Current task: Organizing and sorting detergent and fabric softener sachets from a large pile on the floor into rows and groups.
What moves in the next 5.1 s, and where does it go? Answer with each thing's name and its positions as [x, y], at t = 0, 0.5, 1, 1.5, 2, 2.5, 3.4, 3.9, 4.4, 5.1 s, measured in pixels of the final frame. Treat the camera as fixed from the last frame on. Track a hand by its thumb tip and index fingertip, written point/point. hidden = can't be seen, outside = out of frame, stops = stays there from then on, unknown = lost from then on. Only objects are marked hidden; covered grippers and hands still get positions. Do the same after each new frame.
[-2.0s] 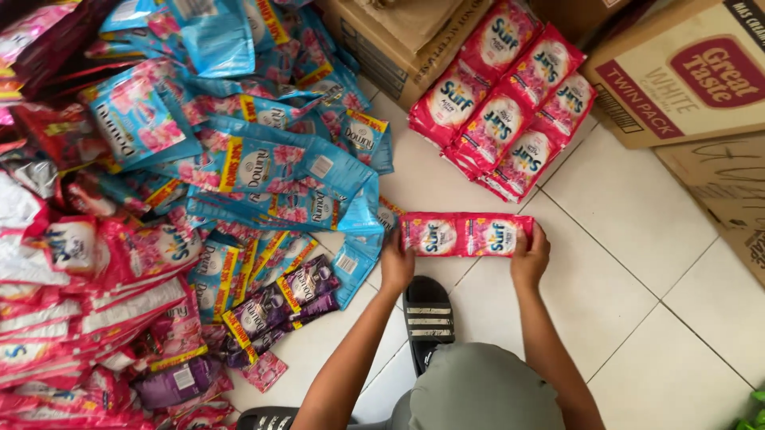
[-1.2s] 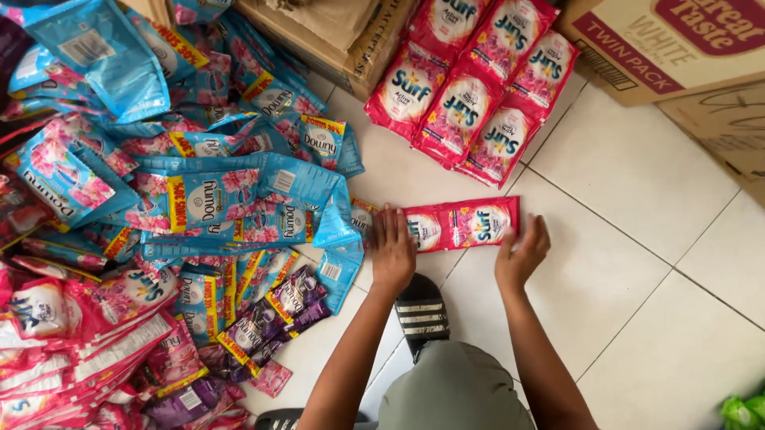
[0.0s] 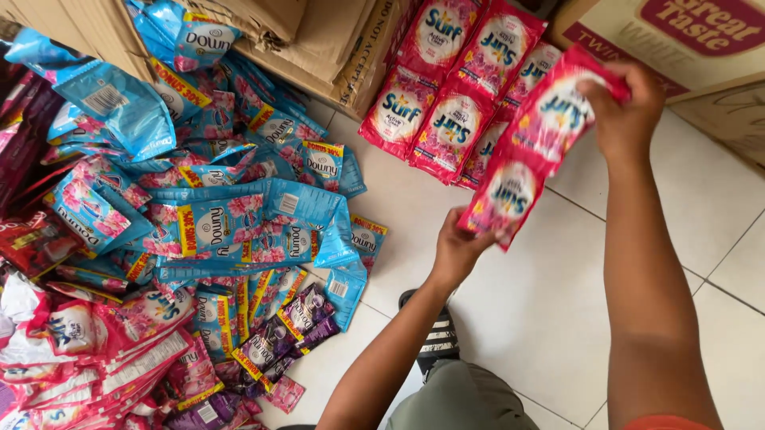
pink Surf sachet strip: [535, 146] [519, 128] [493, 161] [410, 301] stops
pink Surf sachet strip: [24, 313] [24, 313] [24, 313] [24, 313] [80, 323] [79, 328] [3, 291] outside outside [191, 290]
left hand: [498, 230]/[481, 213] [493, 197]/[487, 192] [496, 227]/[479, 195] [126, 397]/[93, 346] [55, 417]/[29, 411] [53, 425]/[50, 418] outside outside/[78, 358] outside/[7, 355] outside
right hand: [583, 85]/[604, 75] [495, 115]/[522, 80] [455, 162]/[478, 113] [214, 375]/[208, 356] [96, 392]/[70, 351] [40, 396]/[29, 358] outside unknown

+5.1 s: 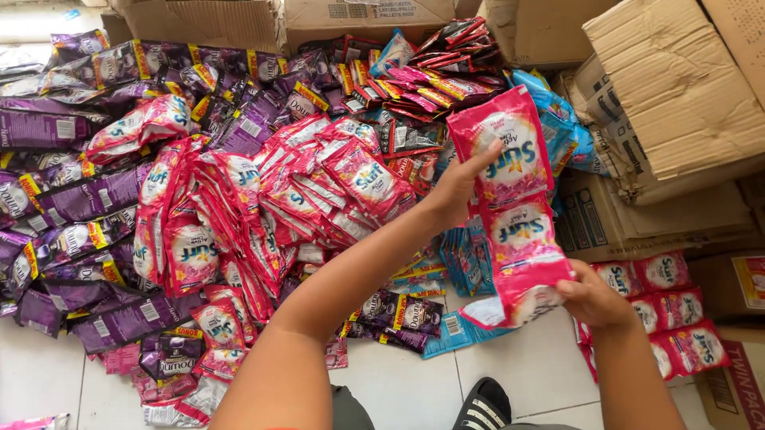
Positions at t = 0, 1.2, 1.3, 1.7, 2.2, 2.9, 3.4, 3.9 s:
pink Surf sachet strip: [519, 221] [469, 188] [468, 184] [464, 205] [569, 225] [594, 252] [603, 258] [619, 257]
left hand: [496, 146]/[510, 143] [439, 69]/[497, 75] [431, 66]/[488, 68] [448, 114]/[466, 124] [584, 231]/[574, 179] [603, 303]/[590, 229] [594, 290]/[599, 249] [609, 289]/[618, 250]
right hand: [565, 286]/[539, 270] [474, 312]/[464, 298] [478, 319]/[468, 307] [561, 261]/[566, 241] [609, 234]/[627, 219] [617, 241]/[627, 223] [639, 272]/[640, 247] [648, 272]/[651, 259]

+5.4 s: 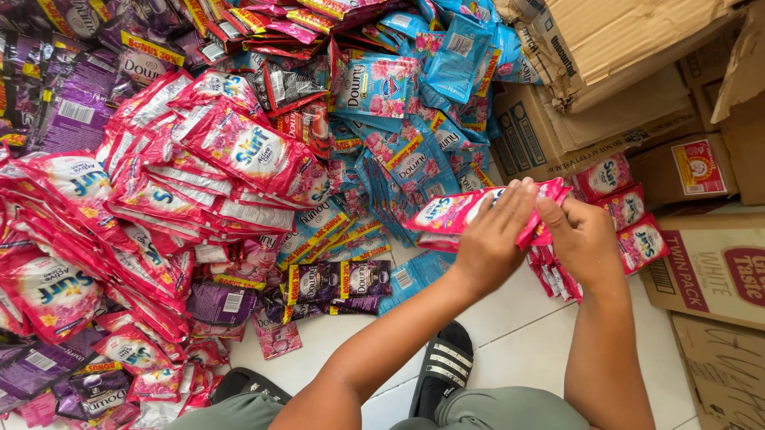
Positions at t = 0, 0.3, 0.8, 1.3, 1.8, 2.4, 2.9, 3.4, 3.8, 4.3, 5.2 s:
pink Surf sachet strip: [490, 213] [509, 229] [556, 240] [527, 291] [541, 267] [598, 191] [597, 174] [593, 166] [599, 191] stops
pink Surf sachet strip: [256, 152] [256, 152] [256, 152] [256, 152] [256, 152] [256, 152] [256, 152] [256, 152] [256, 152] [256, 152] [280, 144]
left hand: [526, 228]/[534, 190] [538, 261]/[515, 201] [428, 195]/[490, 210] [520, 276]/[517, 264] [526, 238]/[518, 241] [567, 196]/[560, 194] [549, 187]/[541, 195] [559, 210]/[571, 177] [536, 217]/[545, 179] [425, 211]/[429, 169] [237, 131]/[222, 125]
right hand: [542, 201]/[545, 227] [546, 225]/[539, 226] [689, 251]/[672, 227] [566, 307]/[558, 295] [600, 287]/[593, 281] [656, 166]/[659, 168] [620, 159]/[653, 152] [572, 161]/[605, 155] [558, 185]/[574, 170] [446, 231]/[440, 207] [312, 155]/[311, 124]

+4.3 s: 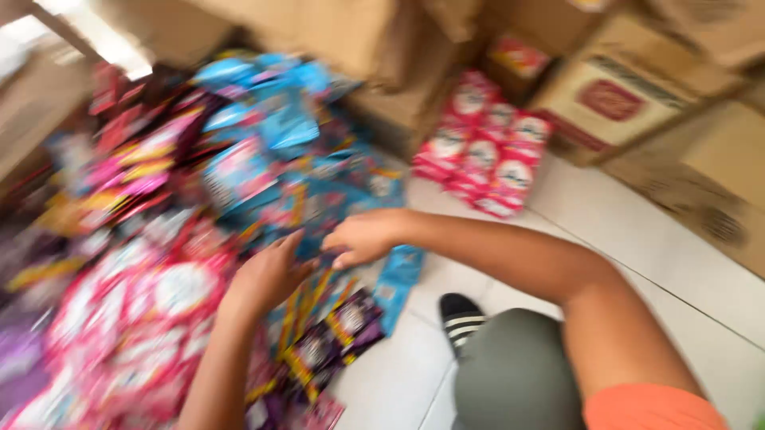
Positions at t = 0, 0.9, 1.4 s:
pink Surf sachet strip: [179, 290] [173, 307] [190, 300]
left hand: [315, 266]/[298, 231] [132, 327]/[118, 330] [149, 309]/[113, 310]
right hand: [340, 269]/[328, 251] [204, 294]/[185, 273] [215, 292]/[196, 274]

